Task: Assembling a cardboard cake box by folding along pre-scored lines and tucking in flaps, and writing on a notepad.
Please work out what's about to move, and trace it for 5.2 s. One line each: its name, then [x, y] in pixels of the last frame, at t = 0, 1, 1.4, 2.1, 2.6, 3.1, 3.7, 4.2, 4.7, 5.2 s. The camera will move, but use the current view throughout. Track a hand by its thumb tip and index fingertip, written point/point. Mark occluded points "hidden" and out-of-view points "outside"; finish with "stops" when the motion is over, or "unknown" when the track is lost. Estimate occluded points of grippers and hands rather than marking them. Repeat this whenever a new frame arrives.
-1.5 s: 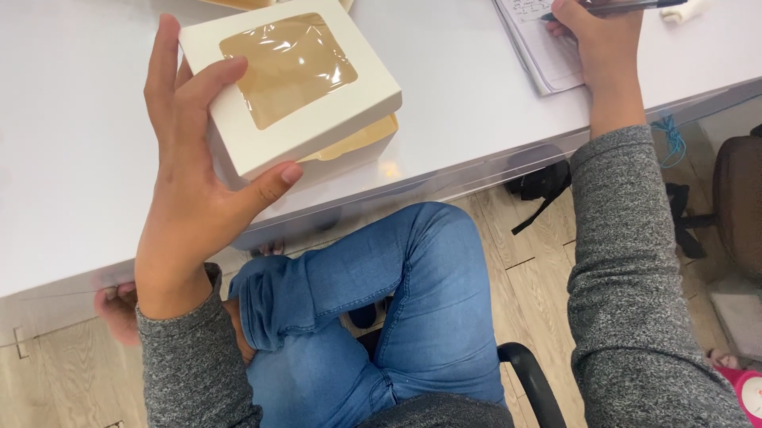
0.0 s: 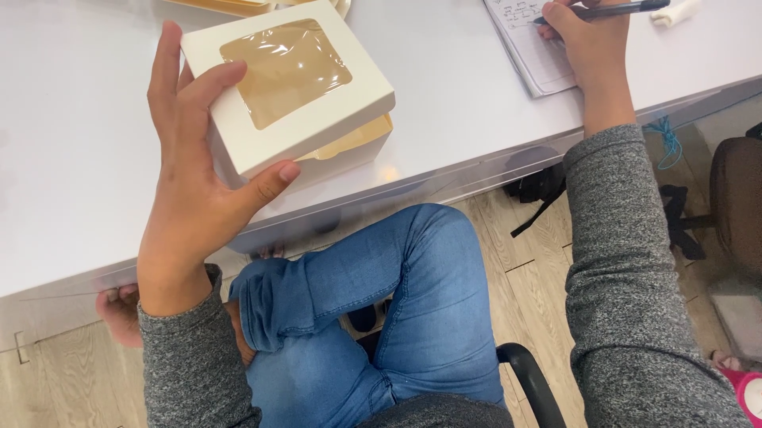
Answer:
right hand: [546, 6]/[555, 6] outside [558, 0]/outside outside outside outside [552, 2]/[563, 9] [548, 1]/[552, 14] [549, 12]/[557, 17] [551, 9]/[559, 14]

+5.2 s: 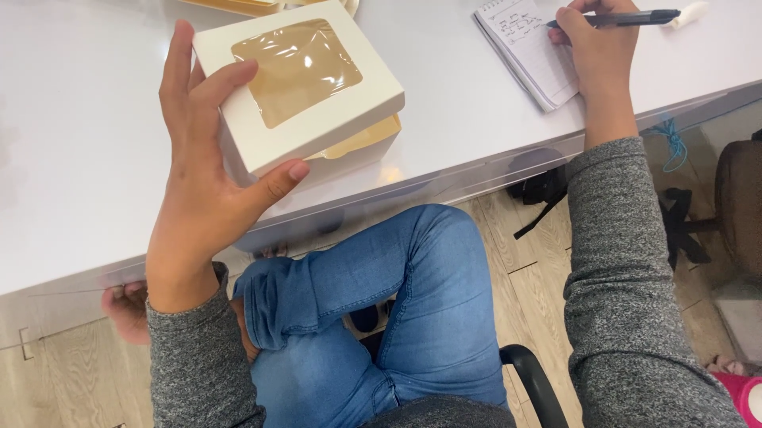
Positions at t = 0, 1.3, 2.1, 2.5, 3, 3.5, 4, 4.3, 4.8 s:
black pen: [616, 19] [602, 28] [604, 27] [603, 28] [603, 27] [605, 26] [614, 28] [597, 32] [603, 31]
right hand: [560, 11]/[568, 16] [541, 18]/[550, 25] [543, 19]/[553, 24] [543, 19]/[553, 26] [545, 18]/[554, 27] [548, 18]/[556, 26] [560, 14]/[569, 20] [537, 21]/[547, 28] [543, 25]/[552, 32]

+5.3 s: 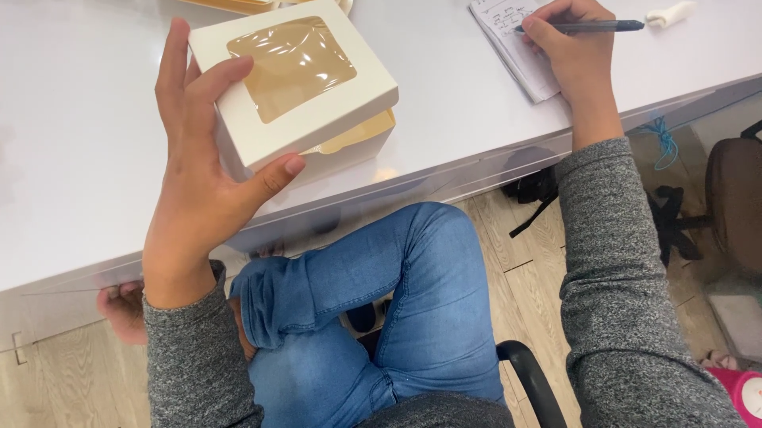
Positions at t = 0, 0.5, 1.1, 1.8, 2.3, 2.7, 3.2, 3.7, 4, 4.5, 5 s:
black pen: [581, 26] [615, 19] [597, 26] [600, 25] [604, 23] [601, 25] [603, 25] [604, 25] [606, 32] [583, 43] [600, 33]
right hand: [524, 18]/[529, 26] [555, 6]/[565, 10] [540, 16]/[549, 23] [542, 16]/[553, 22] [547, 13]/[559, 20] [546, 14]/[558, 21] [549, 12]/[561, 19] [552, 12]/[561, 21] [554, 13]/[561, 22] [527, 35]/[534, 39] [547, 21]/[557, 29]

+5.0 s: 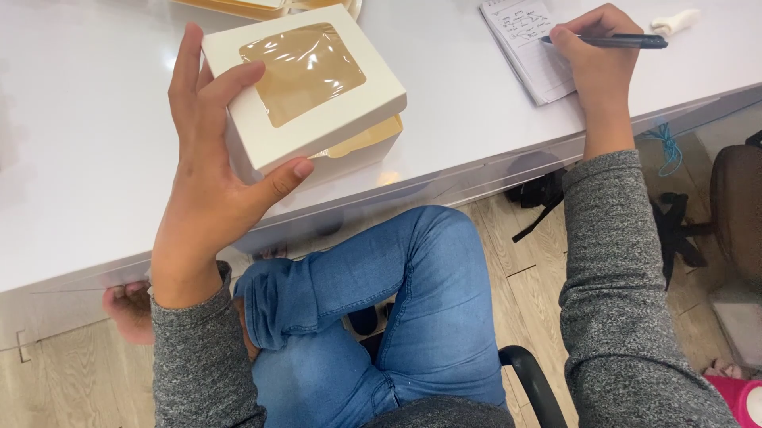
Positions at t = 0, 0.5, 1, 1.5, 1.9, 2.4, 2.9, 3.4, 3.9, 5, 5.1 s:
white cake box with window: [305, 96] [305, 99] [304, 98] [305, 103] [314, 139] outside outside outside outside outside outside
black pen: [606, 40] [616, 37] [590, 47] [562, 37] [547, 56] stops
left hand: [311, 161]/[261, 70] [311, 162]/[260, 72] [310, 162]/[262, 71] [315, 172]/[252, 71] [312, 207]/[251, 110] outside/[215, 352] outside outside outside outside outside
right hand: [553, 28]/[563, 35] [569, 21]/[583, 29] [532, 38]/[543, 39] [585, 8]/outside [465, 159]/[485, 60] outside/[537, 335] outside outside outside outside outside

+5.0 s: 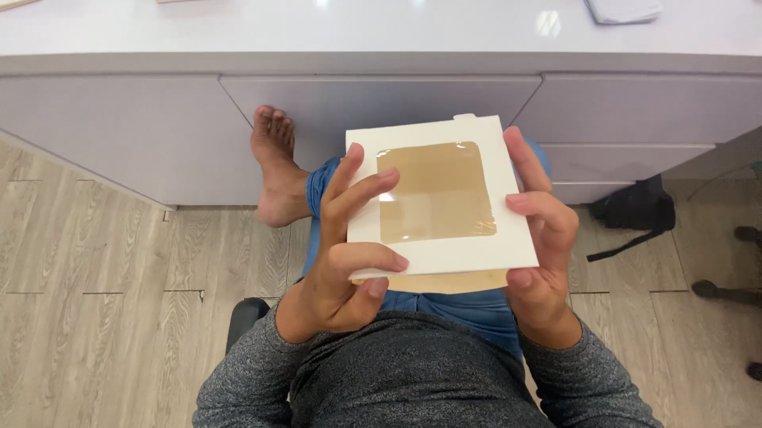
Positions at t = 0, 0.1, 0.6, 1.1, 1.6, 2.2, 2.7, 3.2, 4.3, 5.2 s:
white cake box with window: [438, 202] [445, 203] [489, 191] [480, 204] [459, 187] [451, 199] [467, 168] [478, 161] [427, 195] [412, 210]
left hand: [376, 275]/[397, 261] [379, 276]/[411, 275] [424, 263]/[460, 266] [423, 284]/[448, 275] [421, 297]/[445, 268] [371, 282]/[346, 171] [432, 248]/[371, 119] [435, 250]/[381, 106] [400, 246]/[452, 180] [386, 252]/[451, 212]
right hand: [521, 270]/[514, 209] [521, 274]/[515, 217] [533, 275]/[557, 228] [568, 280]/[541, 253] [521, 266]/[530, 225] [525, 248]/[524, 208] [503, 229]/[544, 164] [518, 243]/[526, 194] [447, 251]/[465, 161] [428, 257]/[441, 173]

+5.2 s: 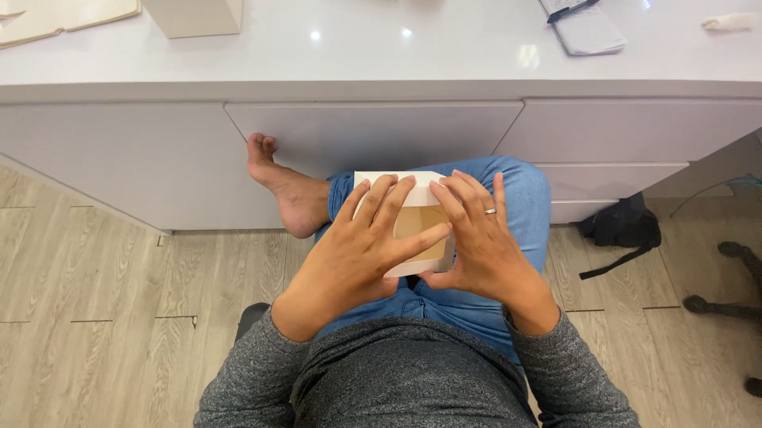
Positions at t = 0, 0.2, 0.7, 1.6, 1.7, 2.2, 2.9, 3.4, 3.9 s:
white cake box with window: [407, 224] [399, 227] [396, 232] [406, 238] [406, 234] [442, 205] [461, 209] [454, 191] hidden
left hand: [383, 265]/[444, 223] [379, 268]/[429, 213] [376, 278]/[426, 216] [396, 286]/[426, 222] [394, 284]/[424, 220] [425, 286]/[418, 207] [418, 295]/[370, 155] [410, 269]/[354, 137] [170, 47]/[133, 11]
right hand: [424, 269]/[433, 188] [415, 275]/[426, 191] [409, 274]/[416, 199] [413, 285]/[420, 207] [414, 293]/[426, 205] [481, 237]/[491, 153] [502, 243]/[520, 166] [526, 226]/[516, 154] [426, 93]/[417, 49]

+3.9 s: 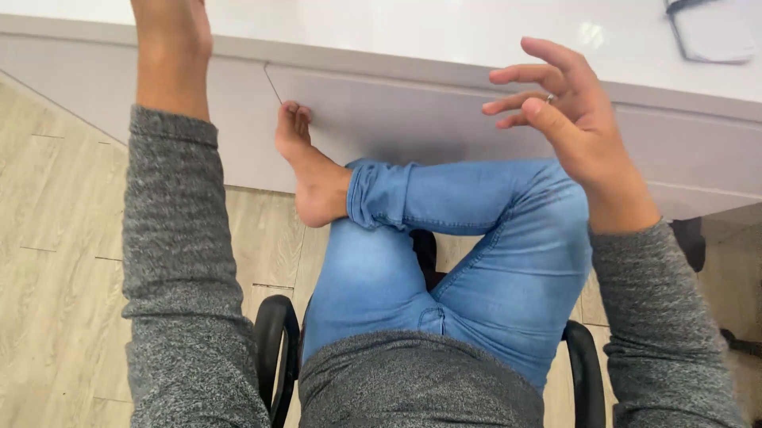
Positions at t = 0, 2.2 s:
left hand: [229, 3]/outside outside
right hand: [526, 104]/[527, 48] outside

